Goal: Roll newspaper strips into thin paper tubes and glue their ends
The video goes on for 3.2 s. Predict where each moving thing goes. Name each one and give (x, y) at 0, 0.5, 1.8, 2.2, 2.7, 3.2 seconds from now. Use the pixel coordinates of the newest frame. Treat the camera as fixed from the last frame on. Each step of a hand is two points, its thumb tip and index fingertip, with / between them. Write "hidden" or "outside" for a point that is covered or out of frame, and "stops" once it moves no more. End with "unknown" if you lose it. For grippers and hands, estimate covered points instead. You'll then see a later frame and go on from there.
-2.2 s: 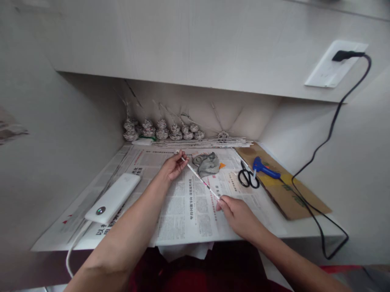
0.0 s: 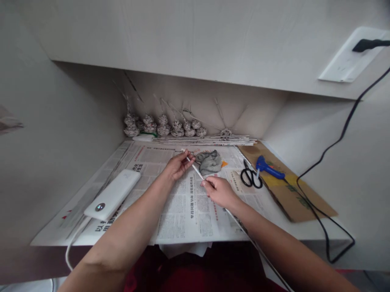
thin rolled newspaper tube: (225, 209) (197, 171) (228, 215) (232, 206) (234, 216) (224, 206)
left hand: (187, 152)/(188, 153) (187, 152)/(189, 154) (177, 147)/(179, 148) (174, 146)/(176, 148) (177, 147)/(178, 149) (180, 148)/(181, 150)
right hand: (202, 181)/(202, 188) (199, 175)/(200, 181) (235, 215)/(229, 231) (245, 225)/(247, 234) (238, 213)/(227, 223) (220, 202)/(219, 211)

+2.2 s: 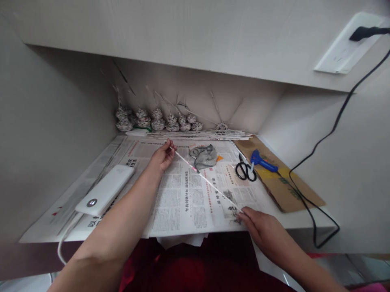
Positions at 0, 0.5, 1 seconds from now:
thin rolled newspaper tube: (227, 199) (228, 208) (219, 199)
right hand: (239, 217)/(241, 225) (232, 205)/(222, 215) (215, 196)/(214, 204)

